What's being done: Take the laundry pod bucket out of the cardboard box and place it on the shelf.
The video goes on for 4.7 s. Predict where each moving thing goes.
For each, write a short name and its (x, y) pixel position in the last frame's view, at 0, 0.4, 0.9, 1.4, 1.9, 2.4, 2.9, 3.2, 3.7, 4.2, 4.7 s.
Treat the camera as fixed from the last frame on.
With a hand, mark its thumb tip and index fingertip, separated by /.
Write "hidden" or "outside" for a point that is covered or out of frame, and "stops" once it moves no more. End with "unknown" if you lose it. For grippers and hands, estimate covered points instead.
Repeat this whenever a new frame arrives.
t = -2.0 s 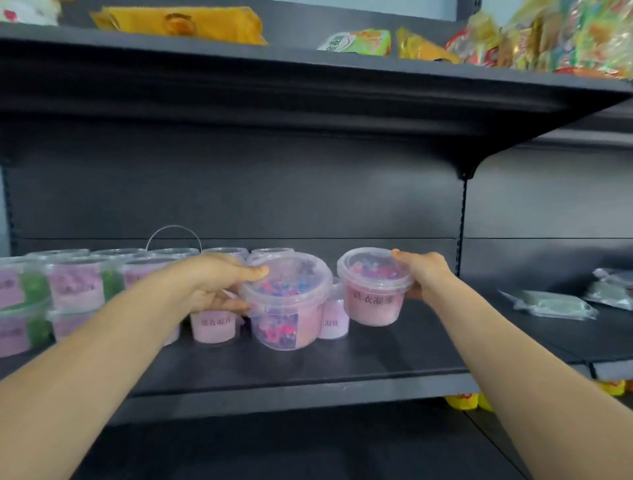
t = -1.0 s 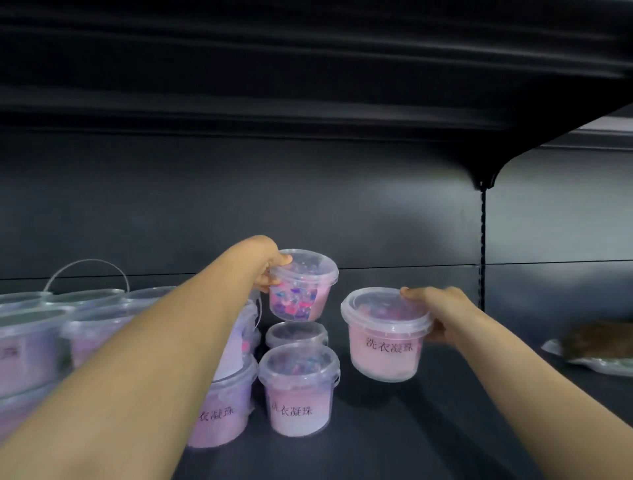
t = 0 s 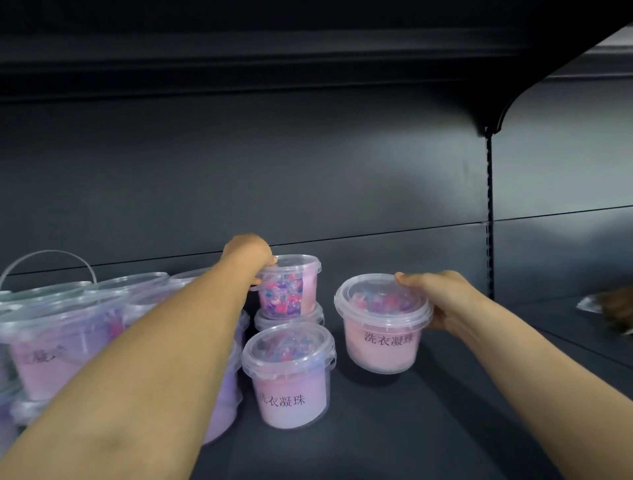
clear laundry pod bucket with pink label: (288, 286) (285, 289) (290, 290) (288, 291) (282, 292) (280, 294) (246, 287) stops
clear laundry pod bucket with pink label: (383, 324) (381, 324) (379, 324) (376, 323) (375, 324) (374, 320) (377, 288) (324, 271) (290, 310) (276, 316) (280, 316)
left hand: (276, 261)/(253, 271) (296, 245)/(266, 255) (310, 271)/(300, 268) (298, 270)/(290, 265) (292, 283)/(294, 270) (280, 288)/(288, 274) (273, 266)/(270, 250) (220, 263)/(215, 255) (201, 294)/(200, 288) (199, 296)/(198, 288) (197, 296)/(195, 292)
right hand: (391, 281)/(399, 290) (389, 281)/(397, 290) (387, 280)/(397, 291) (384, 278)/(394, 290) (381, 279)/(392, 291) (379, 273)/(389, 284) (377, 236)/(389, 242) (327, 223)/(343, 227) (298, 273)/(312, 278) (249, 289)/(277, 284) (267, 304)/(277, 284)

